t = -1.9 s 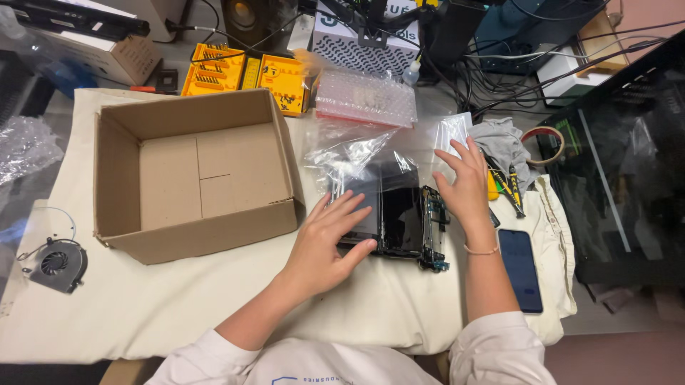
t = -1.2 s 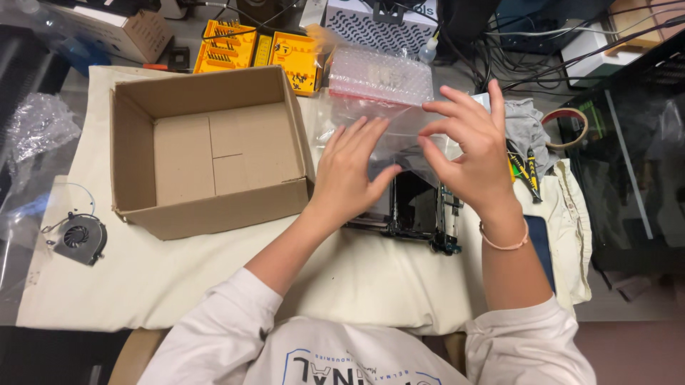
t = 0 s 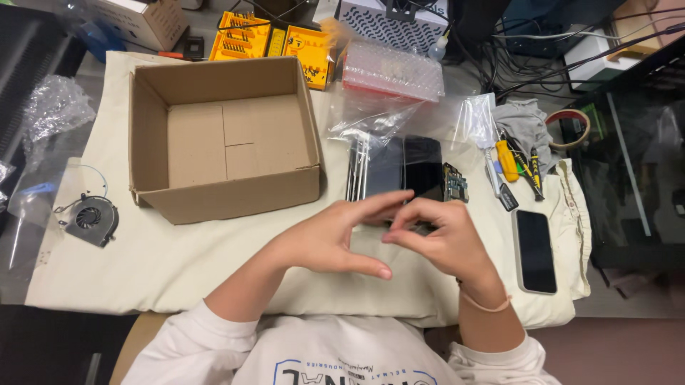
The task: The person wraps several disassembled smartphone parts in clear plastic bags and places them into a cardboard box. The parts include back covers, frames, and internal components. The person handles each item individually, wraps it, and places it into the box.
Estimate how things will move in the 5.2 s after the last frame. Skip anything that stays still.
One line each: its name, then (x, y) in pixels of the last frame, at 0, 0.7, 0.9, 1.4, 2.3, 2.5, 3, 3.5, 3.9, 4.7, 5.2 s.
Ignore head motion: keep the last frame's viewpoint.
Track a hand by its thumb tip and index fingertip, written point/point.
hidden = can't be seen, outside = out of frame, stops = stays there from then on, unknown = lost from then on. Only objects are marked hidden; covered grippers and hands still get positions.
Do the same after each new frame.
clear plastic bag: (377, 237) (373, 209) (372, 209) (375, 207) (374, 211) (381, 216) (400, 241) (391, 258) (388, 236) (388, 244) (395, 205)
black phone screen panel: (424, 180) (428, 192) (428, 191) (436, 189) (433, 192) (429, 191) (427, 191) (439, 185) (490, 173) (421, 197) (481, 175)
left hand: (390, 277)/(410, 194) (360, 189)/(375, 184) (355, 188)/(369, 185) (354, 190)/(369, 188) (359, 196)/(373, 193) (367, 203)/(382, 207) (407, 228)/(418, 230) (398, 232)/(413, 237) (372, 225)/(386, 238) (386, 215)/(400, 213) (390, 212)/(395, 205)
right hand: (383, 234)/(392, 230) (412, 213)/(450, 206) (427, 206)/(442, 206) (457, 204)/(455, 203) (455, 205)/(453, 208) (447, 211)/(452, 211) (443, 212)/(447, 214) (468, 201)/(462, 202) (533, 191)/(530, 188) (482, 186)/(462, 194) (513, 179)/(528, 169)

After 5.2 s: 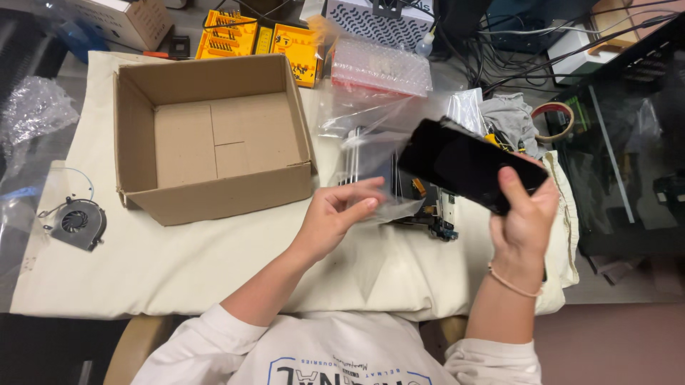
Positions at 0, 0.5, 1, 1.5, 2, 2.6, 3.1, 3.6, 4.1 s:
clear plastic bag: (385, 198) (382, 202) (379, 216) (377, 217) (374, 216) (374, 214) (375, 215) (370, 216) (295, 179)
black phone screen panel: (469, 166) (483, 180) (454, 187) (454, 188) (459, 197) (446, 200) (442, 204) (432, 209) (343, 168)
right hand: (501, 169)/(514, 159) (511, 167)/(526, 155) (481, 174)/(486, 158) (480, 178)/(486, 162) (486, 189)/(494, 174) (471, 189)/(476, 176) (469, 196)/(473, 183) (453, 205)/(458, 190) (429, 237)/(460, 160)

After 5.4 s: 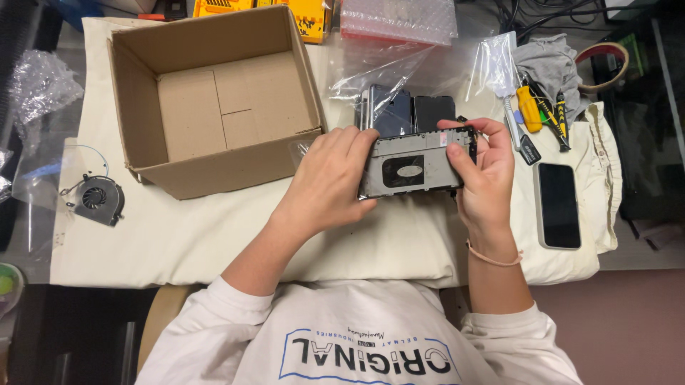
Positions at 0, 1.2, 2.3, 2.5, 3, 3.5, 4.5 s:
clear plastic bag: (305, 152) (334, 165) (384, 181) (395, 172) (396, 184) (400, 184) (366, 202)
black phone screen panel: hidden (374, 132) (426, 119) (433, 108) (447, 116) (429, 124) (377, 175)
gray metal phone frame with black oval patch: (415, 164) (458, 127) hidden hidden hidden hidden (436, 136)
left hand: (371, 201)/(375, 137) (337, 170)/(322, 117) (412, 189)/(371, 108) (376, 171)/(360, 112) (387, 176)/(389, 151) (392, 171)/(392, 149) (368, 157)/(371, 142)
right hand: (452, 146)/(472, 124) (486, 120)/(503, 111) (392, 121)/(411, 101) (402, 122)/(421, 95) (415, 129)/(428, 106) (391, 150)/(404, 120) (393, 170)/(404, 135)

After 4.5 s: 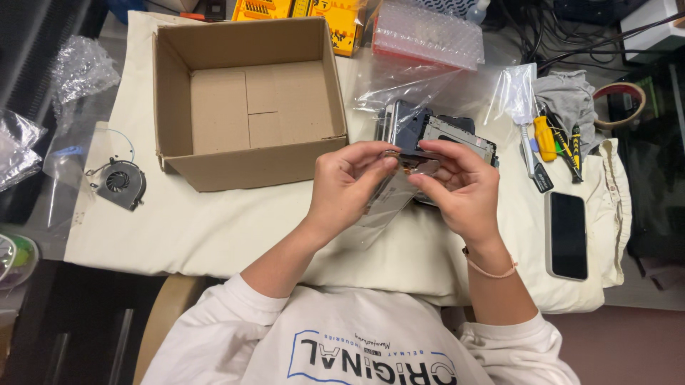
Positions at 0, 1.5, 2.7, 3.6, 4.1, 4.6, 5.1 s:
clear plastic bag: (385, 205) (356, 228) (356, 205) (361, 216) (361, 216) (362, 219) (352, 212)
black phone screen panel: (398, 180) (365, 204) (335, 208) (360, 221) (359, 221) (354, 220) (352, 213)
left hand: (393, 162)/(397, 148) (362, 205)/(363, 172) (392, 260)/(374, 216) (334, 217)/(337, 211) (332, 209)/(318, 165) (337, 228)/(340, 214) (323, 226)/(330, 217)
right hand: (414, 177)/(428, 145) (384, 211)/(384, 213) (355, 206)/(366, 194) (388, 202)/(383, 201) (385, 194)/(398, 158) (380, 186)/(389, 155) (371, 201)/(367, 198)

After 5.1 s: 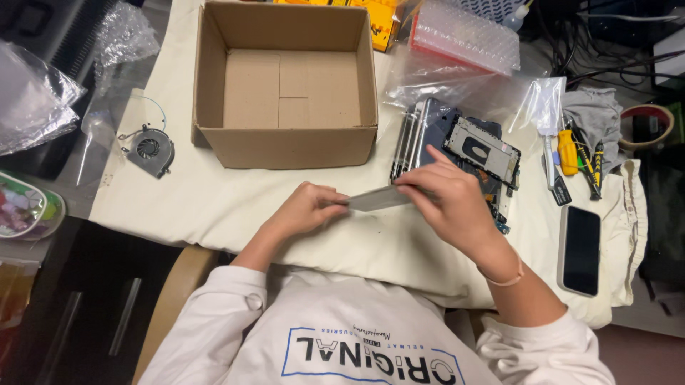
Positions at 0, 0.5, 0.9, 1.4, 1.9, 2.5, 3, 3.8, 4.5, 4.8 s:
clear plastic bag: (377, 198) (369, 182) (344, 255) (347, 228) (365, 236) (375, 231) (364, 226) (357, 228) (325, 177) (316, 99)
black phone screen panel: (377, 199) (369, 183) (344, 257) (345, 229) (360, 240) (373, 232) (362, 229) (357, 228) (325, 177) (316, 99)
left hand: (344, 211)/(352, 203) (315, 178)/(323, 174) (300, 250)/(310, 245) (304, 246)/(314, 237) (351, 264)/(366, 228) (358, 229)/(360, 230) (351, 217)/(361, 208) (346, 246)/(363, 216) (281, 172)/(305, 157) (254, 93)/(253, 51)
right hand: (400, 187)/(396, 183) (421, 182)/(423, 173) (386, 262)/(383, 261) (385, 253)/(382, 248) (390, 244)/(386, 240) (396, 231)/(397, 214) (386, 235)/(386, 228) (386, 228)/(380, 223) (380, 151)/(374, 144) (370, 72)/(370, 72)

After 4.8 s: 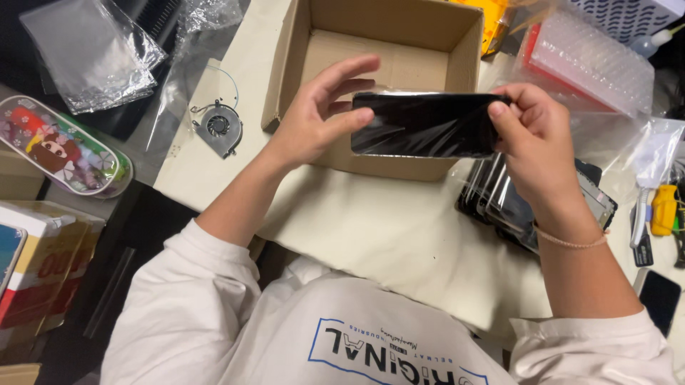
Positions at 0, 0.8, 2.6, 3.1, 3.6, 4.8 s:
clear plastic bag: (426, 124) (371, 51) (371, 27) (370, 19) (370, 21) (416, 34)
black phone screen panel: (426, 124) (371, 51) (371, 27) (370, 19) (370, 21) (416, 34)
left hand: (370, 113)/(374, 61) (336, 28)/(331, 20) unknown
right hand: (492, 102)/(491, 101) (417, 41)/(411, 40) (400, 24)/(415, 26) (399, 19)/(426, 27) (397, 26)/(421, 31) (530, 257)/(591, 237)

